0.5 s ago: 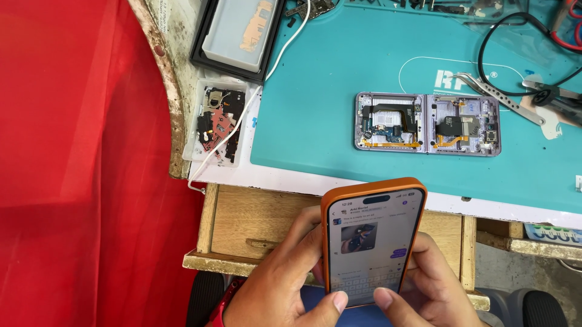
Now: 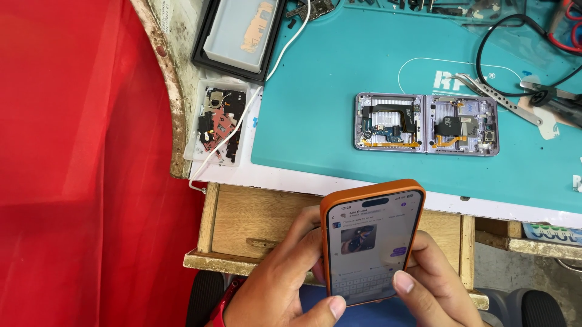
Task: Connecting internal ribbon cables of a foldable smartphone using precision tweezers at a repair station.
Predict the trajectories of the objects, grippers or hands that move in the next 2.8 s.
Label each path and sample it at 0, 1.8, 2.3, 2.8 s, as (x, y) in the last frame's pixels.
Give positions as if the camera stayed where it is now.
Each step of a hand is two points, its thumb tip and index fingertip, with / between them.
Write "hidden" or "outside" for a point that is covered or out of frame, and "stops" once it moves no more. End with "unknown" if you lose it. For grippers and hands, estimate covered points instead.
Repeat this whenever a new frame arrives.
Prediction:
smartphone in orange case: (370, 243) (314, 269) (332, 261) (420, 229)
right hand: (400, 272)/(381, 246) (334, 288)/(334, 237) (338, 265)/(347, 247) (518, 104)/(502, 80)

